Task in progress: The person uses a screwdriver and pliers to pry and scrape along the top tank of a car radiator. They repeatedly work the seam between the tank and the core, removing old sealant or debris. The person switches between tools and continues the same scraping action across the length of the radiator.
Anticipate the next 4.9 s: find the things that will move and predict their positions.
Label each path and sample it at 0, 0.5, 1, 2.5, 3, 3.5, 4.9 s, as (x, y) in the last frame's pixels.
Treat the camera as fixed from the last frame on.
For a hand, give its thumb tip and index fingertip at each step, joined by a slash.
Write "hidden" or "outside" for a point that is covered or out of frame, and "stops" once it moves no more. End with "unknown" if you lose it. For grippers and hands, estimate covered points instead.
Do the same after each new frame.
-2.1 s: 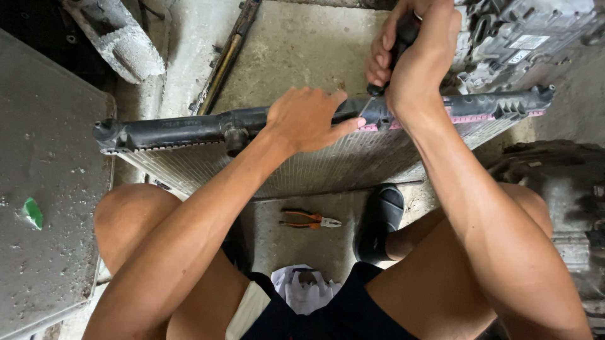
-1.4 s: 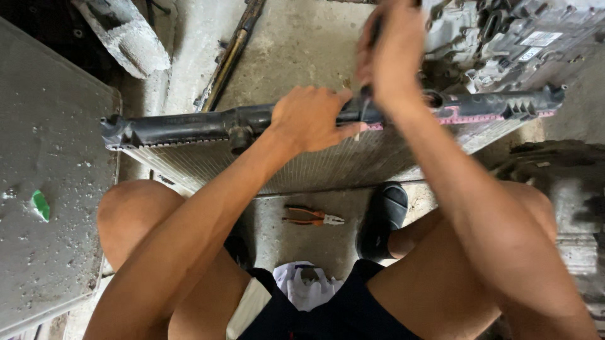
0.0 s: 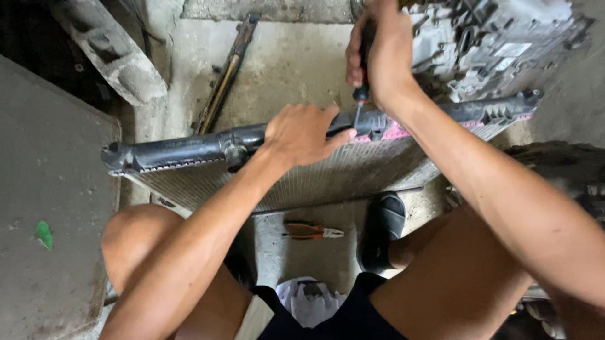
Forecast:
black and red screwdriver: (364, 66) (416, 64) (446, 57) (401, 67) (376, 92) (375, 93) (369, 101)
left hand: (352, 134)/(327, 124) (350, 132)/(344, 123) (343, 119)/(337, 116) (343, 138)/(338, 132) (352, 145)/(342, 105) (352, 142)/(333, 120) (339, 147)/(326, 121)
right hand: (383, 0)/(367, 46) outside/(443, 37) outside/(510, 33) (475, 0)/(421, 57) (395, 49)/(369, 91) (393, 48)/(365, 90) (384, 59)/(363, 95)

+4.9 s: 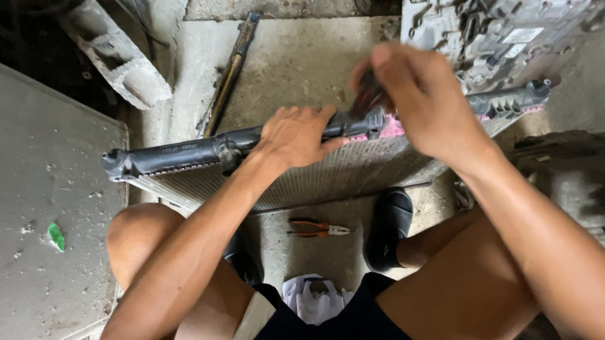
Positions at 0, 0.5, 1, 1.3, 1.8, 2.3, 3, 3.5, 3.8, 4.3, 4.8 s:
black and red screwdriver: (367, 97) (360, 91) (362, 82) (363, 86) (364, 82) (368, 82) (377, 80) (387, 87) (393, 90) (363, 108) (332, 99)
left hand: (342, 144)/(329, 117) (337, 154)/(330, 114) (342, 149)/(331, 106) (339, 149)/(330, 107) (329, 152)/(320, 125) (310, 156)/(304, 120) (275, 117)/(284, 110) (302, 113)/(299, 113) (308, 121)/(299, 125) (272, 136)/(280, 136) (271, 145)/(286, 127)
right hand: (379, 54)/(361, 91) (342, 98)/(356, 55) (344, 87)/(360, 45) (349, 92)/(362, 53) (349, 88)/(360, 53) (345, 88)/(363, 46) (355, 85)/(371, 44) (367, 83)/(389, 54) (371, 89)/(396, 60) (343, 118)/(365, 82) (315, 109)/(330, 72)

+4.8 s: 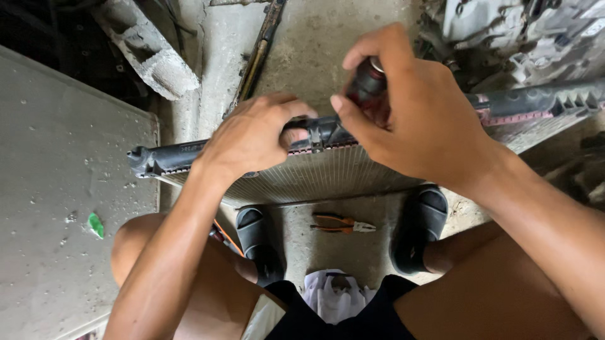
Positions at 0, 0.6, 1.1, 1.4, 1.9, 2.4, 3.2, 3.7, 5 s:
black and red screwdriver: (359, 94) (369, 87) (385, 110) (370, 118) (363, 127) (357, 126) (344, 155) (350, 150) (366, 146)
car radiator with black top tank: (364, 157) (362, 159) (359, 158) (357, 162) (354, 165) (353, 168) (355, 163) (358, 163) (365, 159)
left hand: (294, 139)/(311, 121) (297, 159)/(308, 112) (296, 155)/(300, 112) (296, 157)/(293, 113) (298, 165)/(298, 113) (286, 161)/(289, 114) (281, 157)/(282, 112) (283, 161)/(284, 115) (283, 156)/(300, 111)
right hand: (339, 106)/(358, 64) (345, 85)/(382, 43) (379, 126)/(399, 105) (365, 138)/(394, 122) (356, 147)/(396, 128) (348, 139)/(380, 119) (362, 174)/(370, 171) (357, 168)/(370, 146) (378, 160)/(385, 158)

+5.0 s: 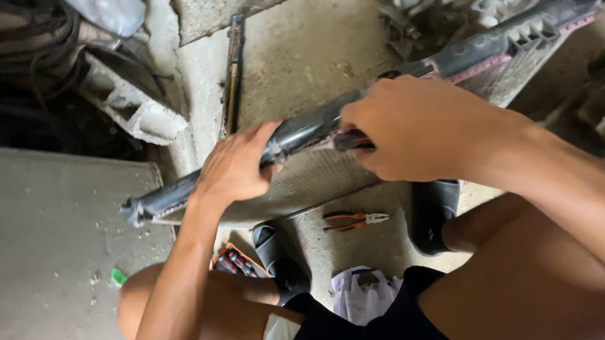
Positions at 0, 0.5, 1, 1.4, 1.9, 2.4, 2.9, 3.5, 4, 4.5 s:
black and red screwdriver: (346, 141) (376, 155) (374, 153) (373, 133) (386, 117) (394, 95) (390, 147) (389, 117) (399, 93) (399, 106)
car radiator with black top tank: (357, 151) (354, 127) (358, 120) (358, 118) (358, 116) (356, 118) (361, 116) (358, 113) (363, 110) (357, 113)
left hand: (277, 170)/(281, 122) (313, 123)/(308, 82) (323, 105)/(324, 75) (327, 104)/(326, 60) (346, 99)/(328, 58) (345, 103)/(327, 64) (353, 97)/(333, 57) (352, 87)/(333, 49) (350, 83)/(331, 49) (346, 90)/(329, 56)
right hand: (361, 152)/(369, 147) (383, 169)/(372, 126) (384, 171)/(376, 136) (383, 152)/(375, 123) (394, 130)/(387, 103) (421, 105)/(409, 93) (402, 167)/(393, 130) (398, 138)/(391, 108) (420, 110)/(411, 83) (423, 129)/(409, 98)

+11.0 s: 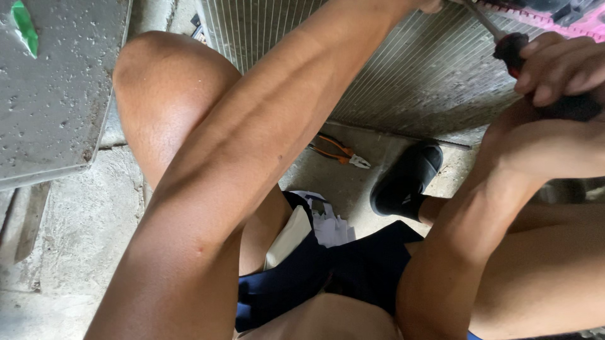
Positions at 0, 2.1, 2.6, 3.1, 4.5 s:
black and red screwdriver: (518, 57) (505, 82) (511, 56) (466, 79) (378, 81)
right hand: outside/(556, 92) (586, 143)/(538, 119) outside/(549, 90) (544, 120)/(487, 108) (382, 76)/(362, 86)

